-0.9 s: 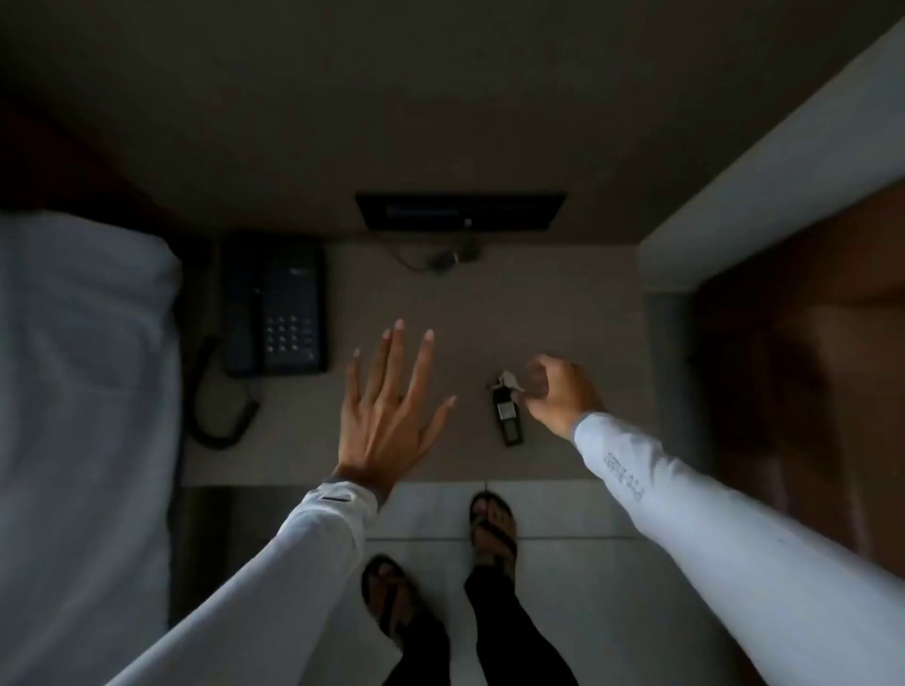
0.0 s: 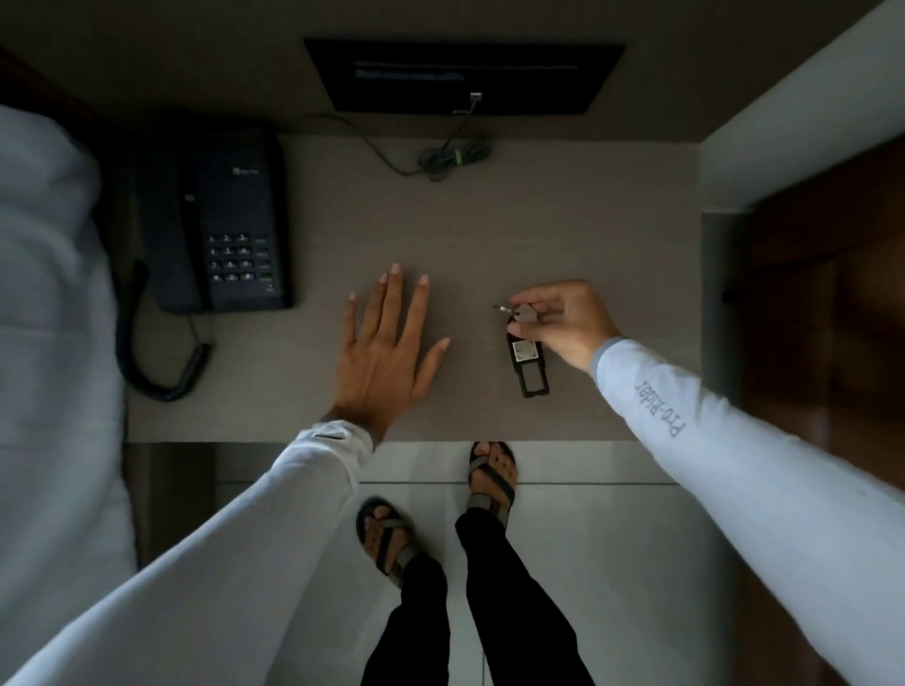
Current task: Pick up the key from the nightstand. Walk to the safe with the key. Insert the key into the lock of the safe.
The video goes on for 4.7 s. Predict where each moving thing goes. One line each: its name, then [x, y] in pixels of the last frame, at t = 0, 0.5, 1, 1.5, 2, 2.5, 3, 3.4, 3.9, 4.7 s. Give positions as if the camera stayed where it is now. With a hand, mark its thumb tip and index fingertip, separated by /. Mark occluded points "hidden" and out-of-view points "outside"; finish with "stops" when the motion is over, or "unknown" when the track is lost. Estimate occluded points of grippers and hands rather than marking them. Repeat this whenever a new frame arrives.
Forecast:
silver key with black fob: [526, 348] [592, 242] hidden hidden hidden hidden hidden hidden hidden hidden
left hand: [440, 333]/[410, 279] [413, 138]/outside unknown
right hand: [513, 336]/[512, 305] [602, 183]/[594, 146] unknown

